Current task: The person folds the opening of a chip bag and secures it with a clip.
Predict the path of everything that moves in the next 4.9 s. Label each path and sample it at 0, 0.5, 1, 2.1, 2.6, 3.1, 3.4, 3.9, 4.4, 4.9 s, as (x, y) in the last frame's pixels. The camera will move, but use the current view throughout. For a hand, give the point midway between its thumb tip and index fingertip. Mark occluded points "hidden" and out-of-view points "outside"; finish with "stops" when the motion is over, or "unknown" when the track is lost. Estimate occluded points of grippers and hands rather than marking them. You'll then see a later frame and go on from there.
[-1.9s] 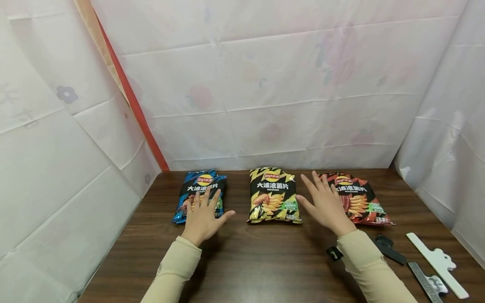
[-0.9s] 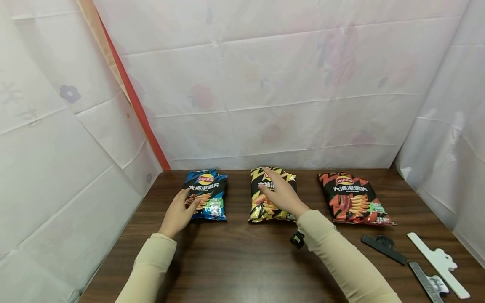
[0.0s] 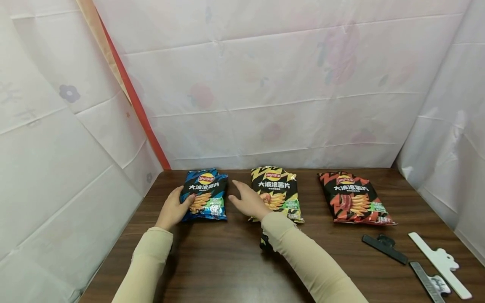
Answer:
blue chip bag: (203, 195) (203, 195) (204, 195) (203, 195) (203, 197) (203, 199) (204, 201) (204, 202) (206, 204) (207, 207)
left hand: (181, 191) (176, 193) (176, 194) (179, 196) (178, 197) (178, 198) (179, 198) (181, 201) (181, 203) (183, 206)
right hand: (224, 188) (214, 195) (210, 196) (214, 198) (216, 197) (216, 197) (217, 198) (216, 199) (218, 200) (220, 200)

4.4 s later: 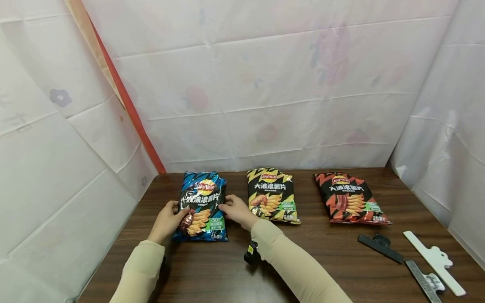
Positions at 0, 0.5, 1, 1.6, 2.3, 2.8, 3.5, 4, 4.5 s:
blue chip bag: (202, 207) (203, 210) (205, 214) (210, 218) (218, 222) (228, 224) (241, 227) (252, 226) (261, 224)
left hand: (177, 207) (179, 210) (181, 211) (185, 215) (193, 217) (204, 218) (216, 219) (226, 220) (234, 218)
right hand: (214, 202) (216, 203) (218, 205) (223, 207) (231, 211) (241, 210) (256, 211) (268, 210) (278, 207)

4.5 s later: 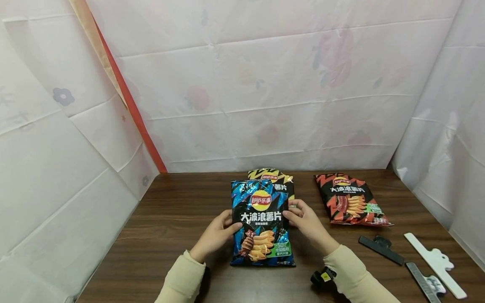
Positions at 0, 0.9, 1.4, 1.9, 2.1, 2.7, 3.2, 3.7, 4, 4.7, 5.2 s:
left hand: (235, 218) (244, 217) (244, 217) (243, 218) (243, 218) (239, 213) (232, 200) (232, 180) (240, 173) (261, 178) (263, 180)
right hand: (279, 208) (289, 205) (289, 198) stops

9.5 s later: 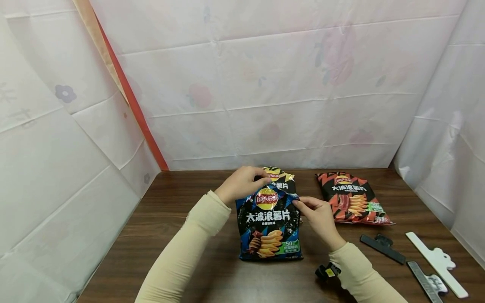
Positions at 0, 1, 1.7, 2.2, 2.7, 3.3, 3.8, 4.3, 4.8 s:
right hand: (288, 201) (290, 194) (283, 202) (283, 204) (284, 205) (283, 205) (283, 206) (286, 206) (300, 199)

